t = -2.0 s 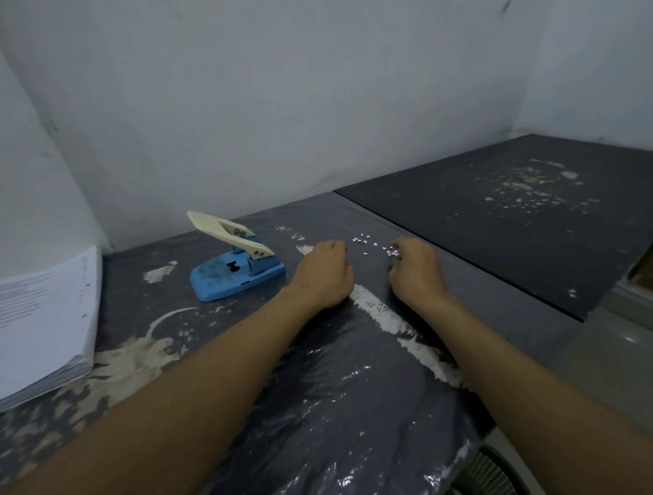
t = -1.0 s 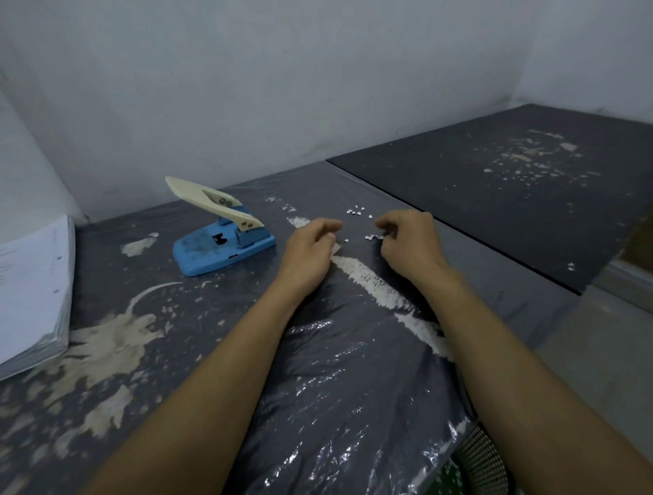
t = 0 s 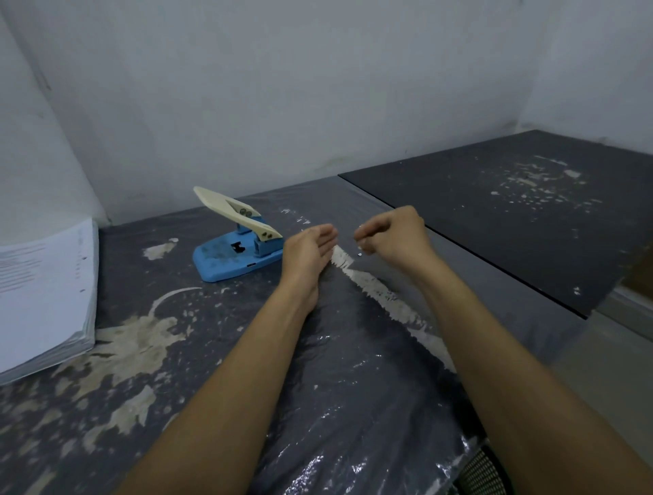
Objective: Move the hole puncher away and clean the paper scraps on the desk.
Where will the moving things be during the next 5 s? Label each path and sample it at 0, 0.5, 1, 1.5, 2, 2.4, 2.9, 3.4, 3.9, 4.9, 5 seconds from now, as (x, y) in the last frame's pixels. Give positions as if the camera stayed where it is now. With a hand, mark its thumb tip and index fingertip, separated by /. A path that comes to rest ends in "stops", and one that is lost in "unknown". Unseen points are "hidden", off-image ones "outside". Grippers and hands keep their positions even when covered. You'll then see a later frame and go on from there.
small white paper scraps: (345, 246) (307, 261) (302, 260) (305, 260) (306, 261) (304, 260) (308, 264) (308, 264) (309, 263) (318, 260) (318, 256)
left hand: (318, 235)/(332, 230) (308, 242)/(318, 236) (297, 237)/(324, 227) (300, 237)/(326, 229) (299, 238)/(325, 230) (298, 238)/(325, 230) (303, 237)/(328, 231) (304, 239)/(329, 232) (304, 240)/(330, 233) (310, 237)/(336, 228) (310, 235)/(336, 225)
right hand: (364, 244)/(358, 240) (321, 240)/(309, 239) (369, 222)/(360, 213) (385, 264)/(363, 260) (381, 271)/(360, 259) (373, 259)/(351, 246) (380, 259)/(351, 248) (385, 272)/(375, 277) (399, 264)/(386, 272) (350, 238)/(346, 229) (379, 226)/(370, 221)

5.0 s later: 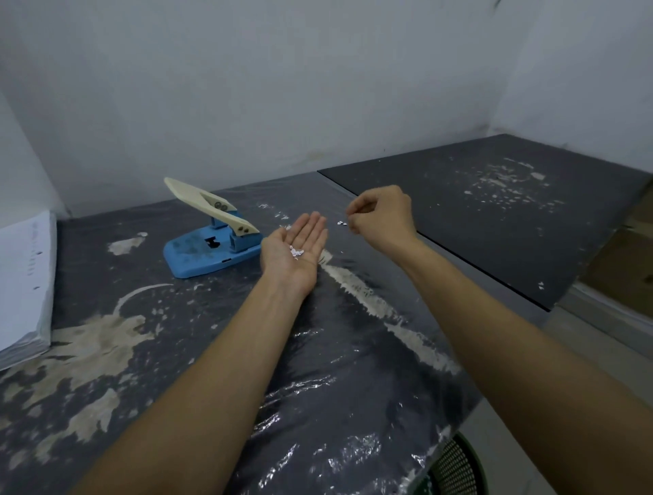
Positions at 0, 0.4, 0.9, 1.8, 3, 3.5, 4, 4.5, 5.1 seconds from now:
small white paper scraps: (296, 252) (299, 240) (298, 243) (296, 246) (313, 246) (304, 246) (306, 247) (317, 248) (334, 250)
left hand: (288, 231)/(315, 220) (290, 219)/(313, 212) (290, 221)/(310, 213) (289, 224)/(311, 217) (301, 226)/(328, 213) (293, 226)/(319, 213) (295, 228)/(321, 215) (304, 229)/(333, 218) (320, 226)/(349, 216)
right hand: (358, 222)/(348, 217) (363, 232)/(350, 220) (372, 236)/(348, 214) (339, 257)/(336, 261) (336, 224)/(330, 216) (365, 257)/(360, 263) (357, 253)/(363, 259) (334, 216)/(330, 226) (352, 226)/(353, 226)

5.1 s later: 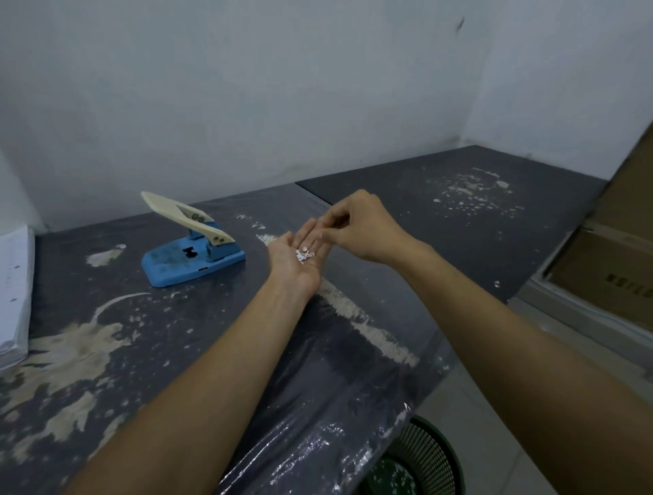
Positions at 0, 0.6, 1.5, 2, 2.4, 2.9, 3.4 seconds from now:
small white paper scraps: (303, 255) (391, 280) outside (416, 460) (450, 478) stops
left hand: (292, 234)/(319, 224) (373, 248)/(407, 236) (456, 458)/(489, 457) (404, 433)/(427, 432) (397, 418)/(424, 430) (397, 413)/(421, 437) (401, 407)/(425, 425)
right hand: (320, 233)/(320, 233) (437, 256)/(416, 244) (509, 482)/(500, 460) (443, 469)/(437, 448) (439, 466)/(423, 447) stops

